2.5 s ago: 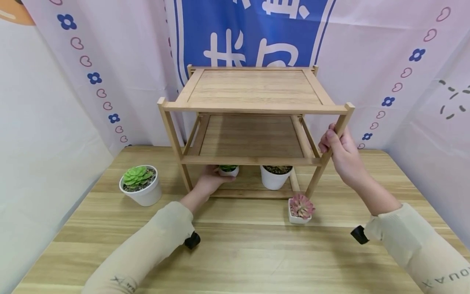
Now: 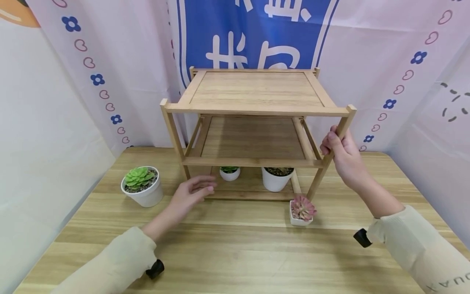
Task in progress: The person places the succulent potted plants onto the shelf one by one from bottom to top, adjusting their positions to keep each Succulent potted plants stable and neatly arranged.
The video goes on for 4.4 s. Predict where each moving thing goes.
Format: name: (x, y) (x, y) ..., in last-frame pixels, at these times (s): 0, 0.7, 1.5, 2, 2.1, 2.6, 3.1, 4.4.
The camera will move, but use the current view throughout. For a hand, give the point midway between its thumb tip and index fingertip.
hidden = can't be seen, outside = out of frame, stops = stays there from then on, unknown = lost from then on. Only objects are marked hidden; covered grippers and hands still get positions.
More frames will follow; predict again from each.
left hand: (207, 183) (192, 183) (175, 180) (162, 176) (160, 175) (144, 164) (123, 159) (113, 171)

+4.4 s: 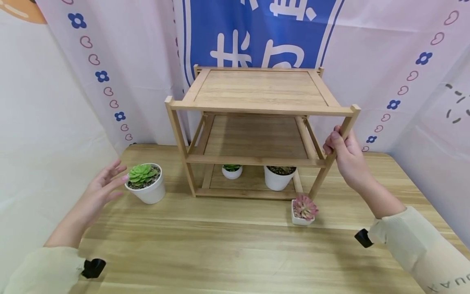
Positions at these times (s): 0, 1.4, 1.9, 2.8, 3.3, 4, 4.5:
green succulent in large round white pot: (145, 183) (146, 183) (146, 183) (148, 179) (149, 179) (154, 183) (165, 185)
left hand: (117, 167) (138, 179) (140, 180) (139, 176) (140, 175) (144, 179) (153, 183)

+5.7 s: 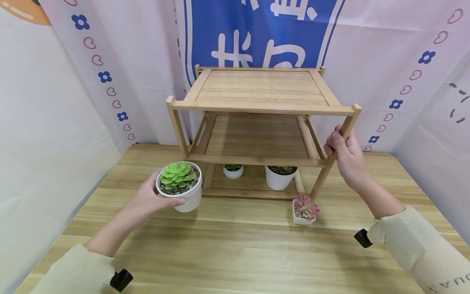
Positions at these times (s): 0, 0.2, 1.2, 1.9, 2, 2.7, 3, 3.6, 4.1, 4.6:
green succulent in large round white pot: (181, 185) (186, 183) (204, 181) (212, 165) (213, 163) (221, 154) (225, 148) (225, 141) (226, 134) (227, 131)
left hand: (172, 182) (177, 181) (197, 177) (203, 161) (204, 159) (213, 148) (215, 142) (218, 131) (218, 122) (220, 116)

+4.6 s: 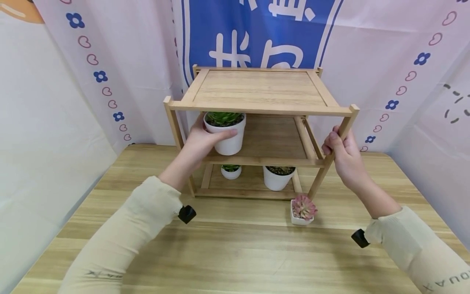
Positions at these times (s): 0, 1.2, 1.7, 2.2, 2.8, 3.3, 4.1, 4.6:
left hand: (218, 117) (219, 119) (217, 118) (215, 124) (204, 124) (200, 127) (207, 135) (220, 145)

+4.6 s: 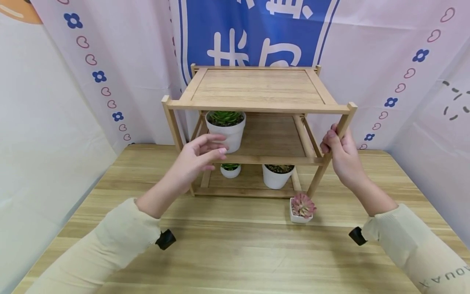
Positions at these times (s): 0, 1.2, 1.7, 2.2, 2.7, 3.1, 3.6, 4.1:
left hand: (218, 144) (265, 175) (274, 185) (277, 189) (283, 199) (284, 205) (287, 208) (289, 209)

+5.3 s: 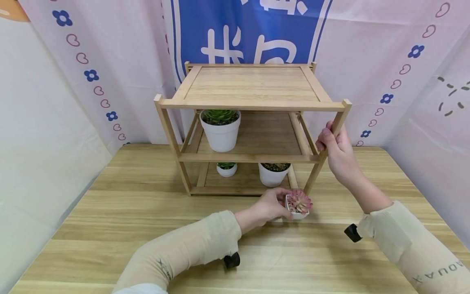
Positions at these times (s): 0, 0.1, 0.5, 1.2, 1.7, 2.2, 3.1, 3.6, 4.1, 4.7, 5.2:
pink succulent in square white pot: (298, 204) (298, 204) (299, 204) (300, 203) (299, 203) (298, 207) (294, 202) (295, 198) (301, 200) (299, 190) (291, 170)
left hand: (287, 206) (286, 206) (288, 206) (288, 204) (288, 203) (286, 208) (282, 202) (282, 197) (287, 198) (285, 187) (277, 167)

